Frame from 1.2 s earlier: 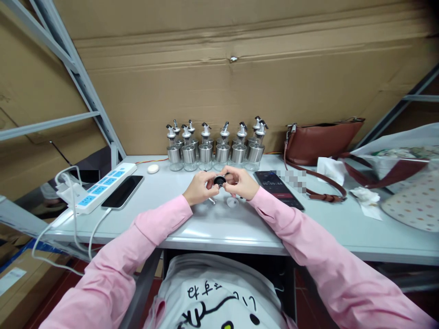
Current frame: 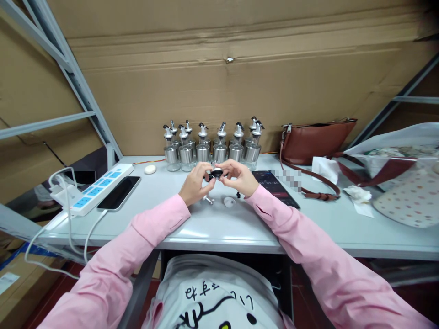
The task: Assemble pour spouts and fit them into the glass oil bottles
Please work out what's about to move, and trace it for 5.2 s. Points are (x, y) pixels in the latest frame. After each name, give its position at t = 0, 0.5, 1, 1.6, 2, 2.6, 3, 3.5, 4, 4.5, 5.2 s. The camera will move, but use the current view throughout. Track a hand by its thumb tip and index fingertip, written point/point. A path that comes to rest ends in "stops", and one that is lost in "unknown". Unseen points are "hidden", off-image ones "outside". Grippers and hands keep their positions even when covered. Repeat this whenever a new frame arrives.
small black spout lever: hidden hidden hidden (226, 174) (227, 180) (218, 180) (221, 178) (220, 177) (219, 174) stops
left hand: (214, 180)/(214, 172) (217, 182)/(218, 172) (215, 183)/(217, 175) (216, 185)/(219, 178) (218, 186)/(220, 179) (206, 181)/(212, 177) (215, 186)/(213, 181) (218, 182)/(214, 179) (217, 181)/(215, 176) stops
right hand: (219, 180)/(217, 168) (220, 174)/(218, 171) (226, 171)/(220, 169) (229, 177)/(222, 174) (233, 180)/(226, 180) (220, 181)/(219, 180) (222, 182)/(221, 179) (222, 180)/(220, 177) (220, 178)/(220, 171) stops

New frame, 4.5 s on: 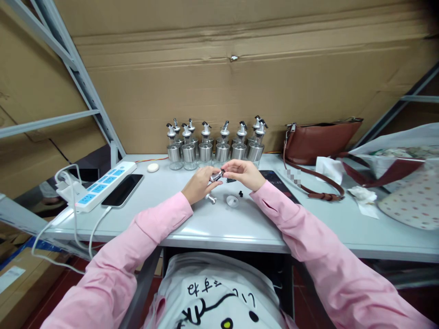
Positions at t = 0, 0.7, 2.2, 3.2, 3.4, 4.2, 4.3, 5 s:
left hand: (223, 183)/(220, 174) (224, 183)/(220, 174) (226, 190)/(218, 177) (225, 188)/(215, 178) (227, 190)/(215, 180) (227, 190)/(215, 180) stops

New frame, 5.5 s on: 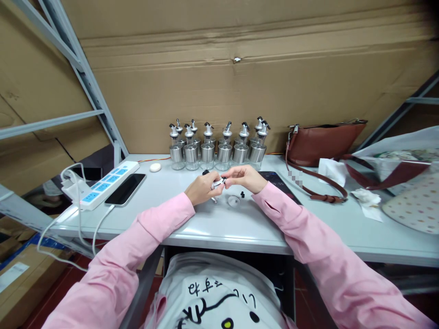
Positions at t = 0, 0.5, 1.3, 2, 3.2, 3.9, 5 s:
silver pour spout with black stopper: (217, 184) (218, 183) (219, 187) (230, 179) (223, 173) (223, 171) (243, 168)
small black spout lever: (224, 180) (225, 179) (226, 182) (232, 170) hidden hidden (245, 159)
left hand: (221, 186)/(217, 185) (219, 185)/(218, 183) (223, 196)/(222, 187) (229, 192)/(230, 180) (223, 181)/(225, 174) (221, 179)/(229, 173) (221, 137)/(223, 129)
right hand: (224, 184)/(222, 178) (228, 184)/(221, 175) (228, 185)/(225, 180) (231, 165)/(235, 170) (225, 181)/(228, 173) (226, 178)/(229, 171) (235, 162)/(239, 163)

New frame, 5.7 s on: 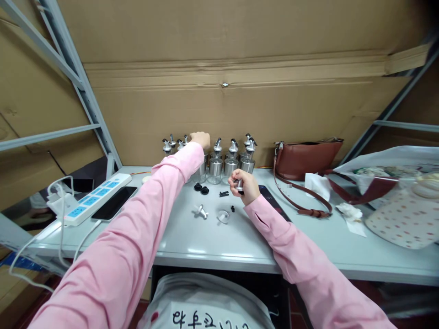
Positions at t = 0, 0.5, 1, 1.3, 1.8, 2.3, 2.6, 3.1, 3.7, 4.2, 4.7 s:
silver pour spout with black stopper: (239, 186) (242, 183) (241, 185) (242, 185) (241, 183) (231, 184) (234, 184) (221, 172) (215, 177) (214, 181) (217, 176)
glass oil bottle with steel sleeve: hidden (206, 148) (204, 136) (213, 182) (210, 202) (211, 206) stops
left hand: (206, 145)/(206, 140) (206, 129)/(207, 127) (204, 88)/(203, 90) (215, 154)/(212, 155) (218, 179)/(213, 178) (221, 192)/(214, 174) (220, 195)/(210, 174) (220, 195)/(214, 176) (219, 197)/(218, 193) (219, 196)/(215, 196) (218, 193)/(213, 174)
right hand: (235, 177)/(236, 176) (237, 171)/(239, 176) (238, 172)/(236, 176) (240, 171)/(238, 176) (239, 170)/(238, 177) (228, 168)/(226, 180) (239, 164)/(232, 185) (217, 146)/(213, 160) (212, 153)/(209, 171) (216, 162)/(207, 175) (215, 182)/(213, 171)

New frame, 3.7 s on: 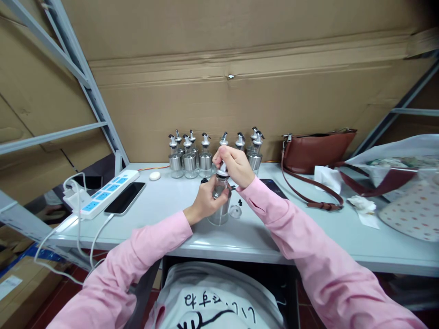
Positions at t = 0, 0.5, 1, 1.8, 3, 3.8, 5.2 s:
silver pour spout with black stopper: (223, 171) (222, 175) (225, 171) (208, 125) (208, 135) stops
small black spout lever: hidden hidden (228, 163) (210, 114) (208, 130) stops
glass oil bottle with steel sleeve: (219, 203) (219, 204) (221, 202) (206, 155) (209, 150) stops
silver pour spout body: (208, 206) (208, 206) (208, 206) (208, 206) (208, 206) (208, 206) (224, 193)
round silver spout collar: (236, 212) (236, 212) (236, 212) (236, 212) (236, 212) (236, 212) (226, 195)
left hand: (227, 191)/(226, 187) (227, 190)/(222, 190) (226, 187)/(220, 169) (213, 139)/(209, 122) (207, 159)/(202, 146) (212, 191)/(214, 190) (222, 201)/(221, 197)
right hand: (220, 147)/(217, 165) (225, 155)/(215, 169) (224, 176)/(220, 165) (257, 150)/(247, 153) (236, 163)/(233, 165) (231, 192)/(224, 188) (227, 202)/(231, 193)

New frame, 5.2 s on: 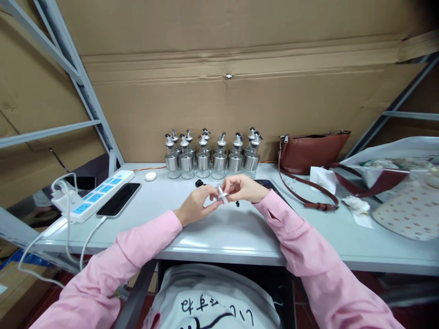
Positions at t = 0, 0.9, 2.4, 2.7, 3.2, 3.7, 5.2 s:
small black spout lever: (228, 189) (228, 189) (226, 184) (227, 184) (228, 183) (225, 180) (227, 180)
left hand: (219, 202)/(218, 198) (221, 209)/(225, 201) (220, 205)/(223, 195) (220, 205)/(224, 194) (221, 206)/(225, 194) (217, 202)/(222, 189) (215, 197)/(219, 181)
right hand: (225, 203)/(228, 194) (234, 197)/(234, 196) (227, 184)/(224, 182) (228, 180)/(226, 181) (228, 179)/(226, 182) (225, 179)/(220, 183) (228, 176)/(221, 180)

